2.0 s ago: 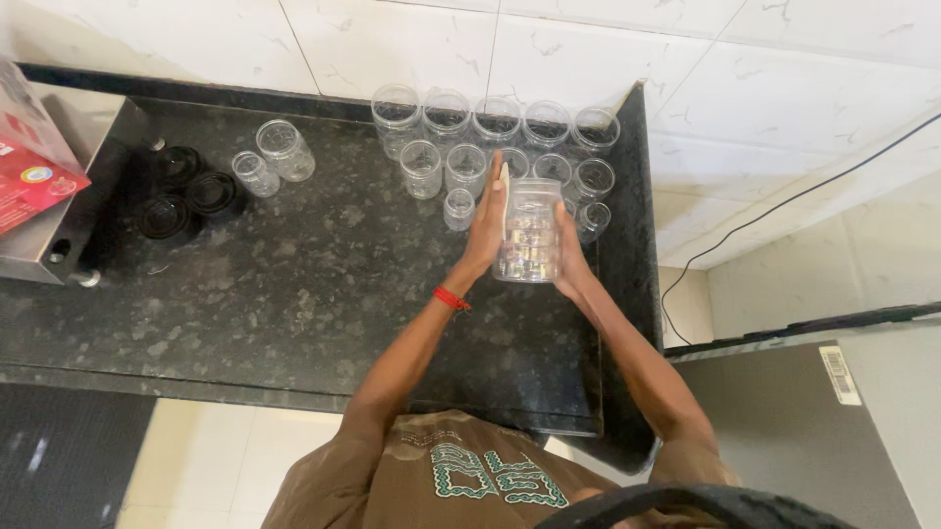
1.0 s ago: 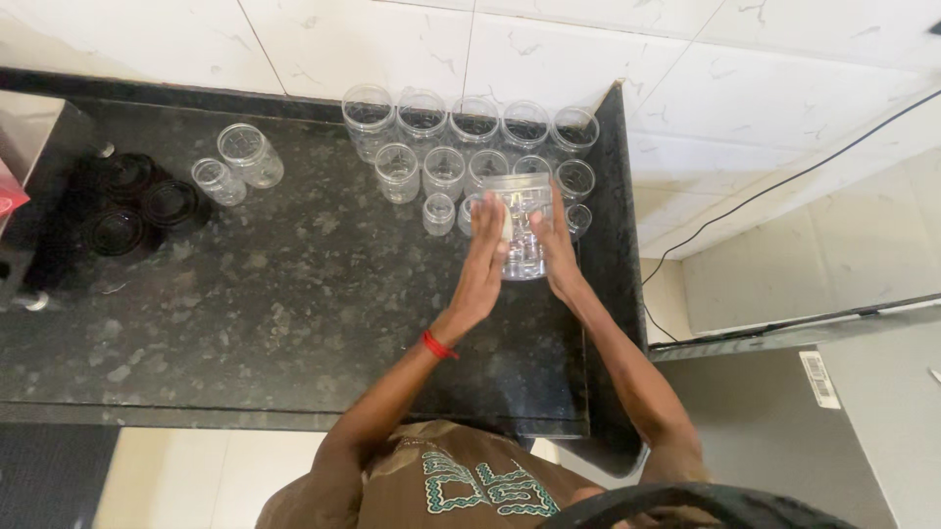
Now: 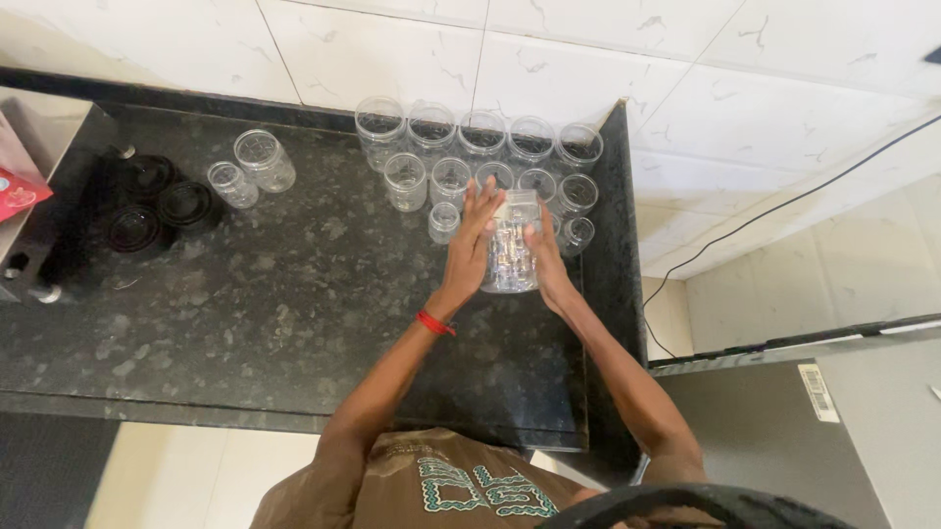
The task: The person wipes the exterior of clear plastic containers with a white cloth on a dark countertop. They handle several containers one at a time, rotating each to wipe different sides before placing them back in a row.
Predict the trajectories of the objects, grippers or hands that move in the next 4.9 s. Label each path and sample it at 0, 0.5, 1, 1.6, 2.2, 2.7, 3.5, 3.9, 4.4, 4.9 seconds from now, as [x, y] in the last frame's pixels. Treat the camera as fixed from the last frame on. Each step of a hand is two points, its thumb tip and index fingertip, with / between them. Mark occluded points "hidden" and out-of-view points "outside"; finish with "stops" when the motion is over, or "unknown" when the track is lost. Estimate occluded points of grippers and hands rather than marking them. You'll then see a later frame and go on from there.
large clear plastic jar: [510, 241] [507, 244] [519, 241] [527, 220] [517, 246] [531, 234] [519, 228] [507, 229] [486, 230] [488, 244]
white cloth: [498, 207] [494, 197] [515, 228] [540, 256] [505, 200] [521, 236] [482, 248] [457, 228] [439, 225] [449, 213]
left hand: [491, 224]/[501, 196] [489, 216]/[489, 180] [511, 237]/[501, 196] [540, 269]/[543, 227] [495, 214]/[499, 176] [518, 251]/[501, 209] [468, 241]/[487, 226] [461, 236]/[455, 204] [472, 267]/[452, 198] [448, 221]/[450, 208]
right hand: [529, 227]/[536, 197] [523, 229]/[533, 204] [532, 228]/[539, 201] [540, 221]/[555, 192] [546, 223]/[514, 217] [553, 222]/[551, 195] [544, 236]/[559, 195] [530, 250]/[546, 198] [507, 264]/[523, 227] [502, 259]/[497, 239]

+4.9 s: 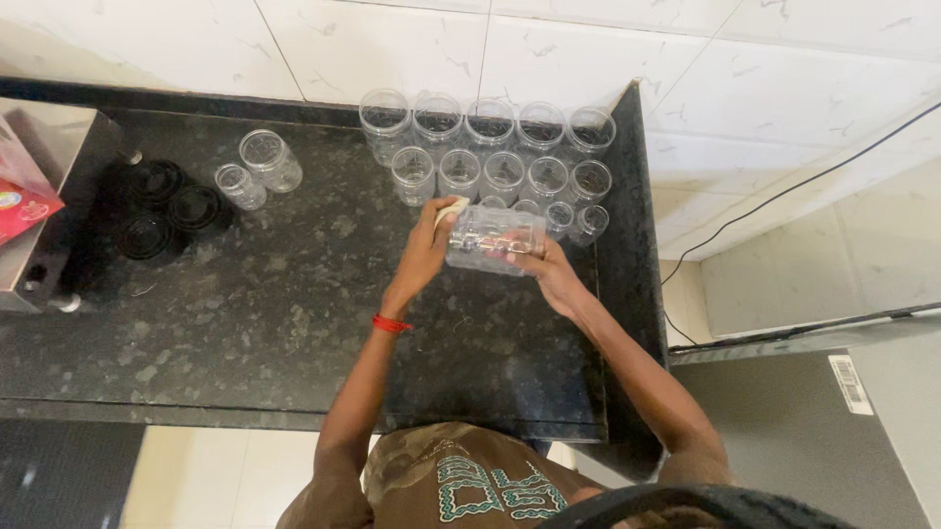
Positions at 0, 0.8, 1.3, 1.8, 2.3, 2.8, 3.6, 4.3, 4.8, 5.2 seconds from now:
large clear plastic jar: [494, 240] [506, 230] [514, 228] [516, 236] [503, 239] [510, 243] [521, 233] [510, 245] [507, 240] [512, 234]
white cloth: [453, 209] [477, 243] [498, 233] [486, 212] [473, 214] [480, 211] [521, 262] [489, 228] [462, 220] [470, 212]
left hand: [453, 217]/[454, 204] [503, 258]/[506, 224] [506, 257]/[516, 228] [481, 231]/[488, 199] [461, 211]/[471, 199] [474, 214]/[485, 195] [516, 257]/[520, 221] [493, 224]/[491, 192] [454, 205]/[468, 204] [468, 206]/[466, 185]
right hand: [508, 255]/[503, 234] [505, 263]/[501, 225] [506, 269]/[495, 256] [506, 275]/[494, 251] [500, 280]/[487, 262] [495, 271]/[490, 231] [506, 276]/[496, 262] [501, 283]/[491, 269] [495, 282]/[485, 248] [500, 274]/[495, 227]

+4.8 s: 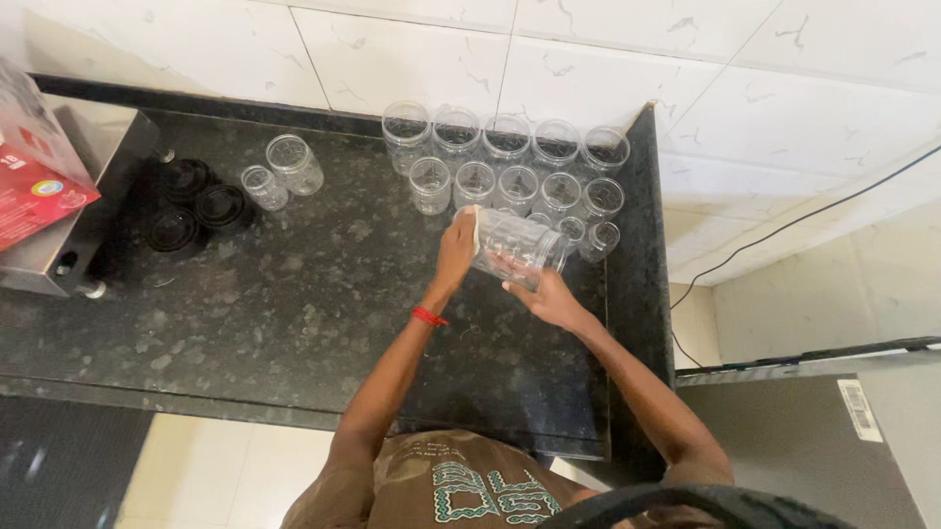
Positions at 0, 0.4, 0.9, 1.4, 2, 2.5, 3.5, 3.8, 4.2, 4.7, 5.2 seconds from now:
large clear plastic jar: [518, 247] [523, 241] [530, 250] [518, 254] [512, 244] [509, 244] [508, 244] [512, 250] [497, 258] [490, 272] [489, 259]
white cloth: [475, 226] [483, 218] [499, 231] [482, 224] [539, 261] [527, 254] [514, 263] [482, 235] [468, 222] [487, 235] [471, 227]
left hand: [468, 211]/[480, 211] [482, 212]/[480, 193] [500, 229]/[503, 204] [477, 214]/[484, 204] [531, 268]/[539, 240] [527, 276]/[532, 248] [514, 267]/[510, 234] [488, 239]/[492, 211] [471, 220]/[467, 236] [487, 238]/[482, 252] [469, 236]/[463, 239]
right hand: [505, 287]/[496, 254] [510, 279]/[507, 234] [514, 290]/[505, 260] [510, 294]/[494, 262] [516, 286]/[514, 252] [513, 289]/[507, 276] [506, 284]/[497, 273] [504, 292]/[497, 268] [496, 299]/[487, 279] [491, 304]/[491, 276] [509, 284]/[502, 266]

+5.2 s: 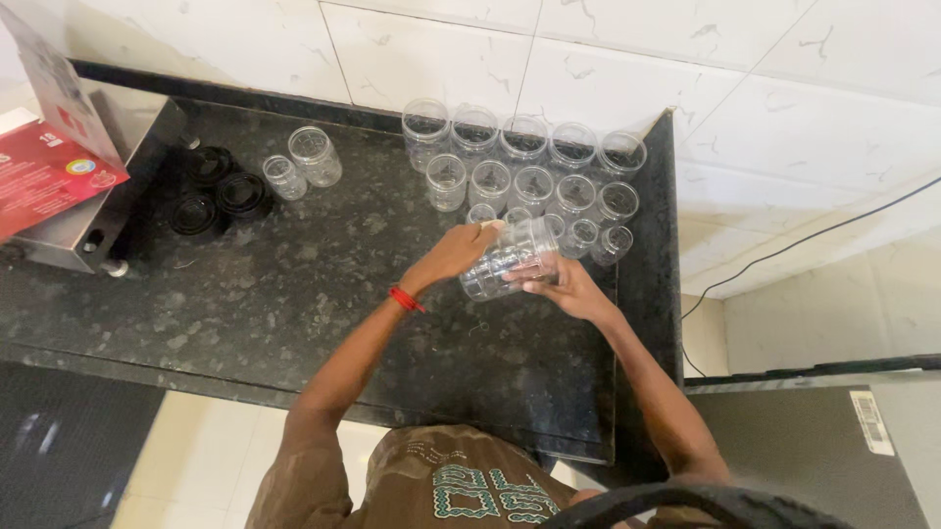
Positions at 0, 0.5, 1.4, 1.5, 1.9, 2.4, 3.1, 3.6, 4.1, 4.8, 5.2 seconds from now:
large clear plastic jar: [510, 259] [526, 255] [537, 266] [538, 264] [538, 243] [548, 233] [546, 231] [544, 237] [553, 235] [563, 231] [561, 237]
white cloth: [494, 226] [485, 244] [515, 255] [516, 258] [501, 254] [495, 252] [495, 250] [489, 252] [507, 265] [483, 232] [486, 247]
left hand: [492, 235]/[486, 238] [489, 240]/[498, 241] [524, 248]/[528, 235] [524, 251]/[523, 244] [505, 243]/[510, 233] [496, 227]/[508, 233] [493, 227]/[503, 232] [494, 219]/[504, 231] [497, 235]/[509, 242] [476, 228]/[480, 220] [474, 229]/[480, 223]
right hand: [529, 286]/[523, 267] [529, 260]/[570, 216] [522, 292]/[556, 213] [522, 291]/[559, 212] [590, 230]/[543, 235] [544, 271]/[586, 228] [563, 249]/[593, 201] [537, 279]/[575, 228] [571, 242]/[600, 204] [606, 218]/[603, 194] [597, 222]/[597, 199]

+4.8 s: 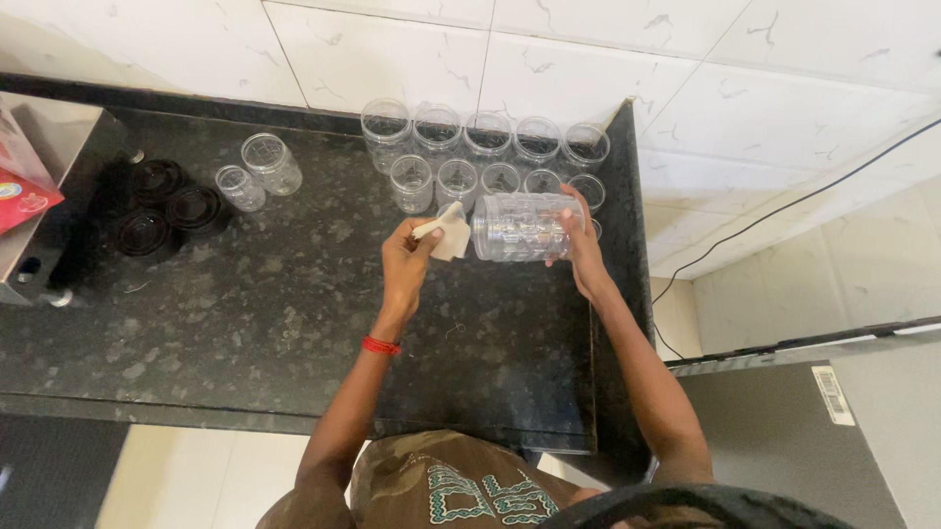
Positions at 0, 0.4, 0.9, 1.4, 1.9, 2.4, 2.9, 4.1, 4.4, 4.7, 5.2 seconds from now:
large clear plastic jar: [526, 226] [525, 232] [523, 233] [524, 231] [523, 235] [508, 254] [507, 263] [508, 252] [508, 264] [496, 274] [501, 265]
white cloth: [447, 234] [451, 248] [462, 254] [465, 262] [493, 252] [484, 258] [494, 270] [498, 273] [529, 283] [512, 278] [512, 273]
left hand: [439, 230]/[443, 221] [438, 231]/[443, 224] [462, 247]/[467, 229] [470, 263]/[466, 235] [482, 269]/[491, 257] [467, 289]/[493, 267] [449, 300]/[483, 282] [471, 300]/[501, 280] [517, 339]/[537, 295] [482, 341]/[507, 316] [479, 312]/[515, 291]
right hand: [567, 210]/[563, 187] [559, 215]/[557, 191] [560, 215]/[557, 193] [563, 212]/[560, 190] [564, 213]/[554, 193] [546, 224]/[526, 208] [542, 229]/[522, 214] [548, 225]/[534, 204] [550, 231]/[525, 211] [536, 247]/[516, 220] [543, 227]/[525, 207]

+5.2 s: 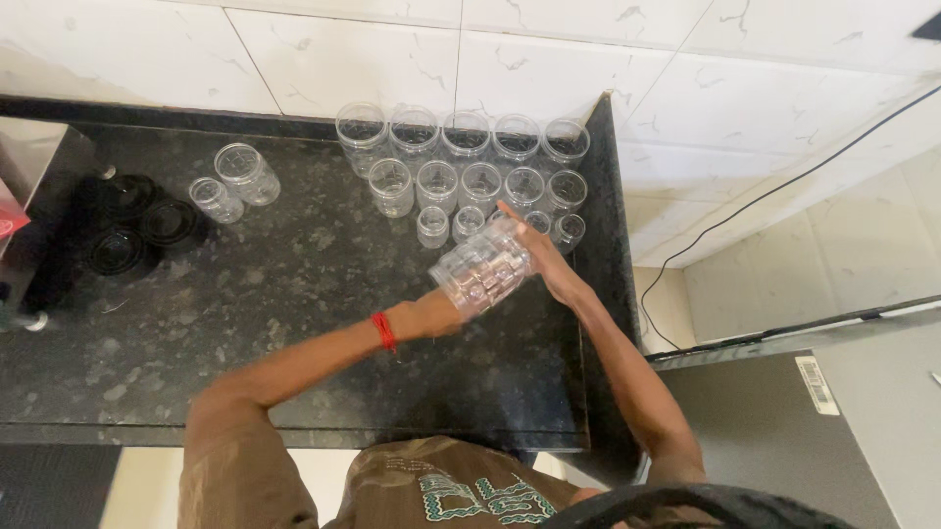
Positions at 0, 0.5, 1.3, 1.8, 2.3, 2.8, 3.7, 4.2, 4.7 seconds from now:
large clear plastic jar: [484, 266] [496, 253] [495, 256] [495, 255] [481, 272] [484, 285] [477, 275] stops
white cloth: [497, 273] [505, 272] [504, 258] [505, 260] [495, 273] [498, 292] [491, 277] [502, 286] [507, 294]
left hand: [466, 314]/[501, 291] [509, 304]/[513, 276] [465, 307]/[484, 280] [467, 307]/[498, 278] [491, 306]/[518, 280] [472, 348]/[499, 320] [461, 322]/[508, 286] [475, 343]/[481, 326] [477, 354]/[494, 296]
right hand: [523, 225]/[505, 206] [534, 218]/[514, 203] [534, 221]/[516, 209] [534, 220]/[518, 205] [519, 232]/[499, 215] [510, 247]/[485, 226] stops

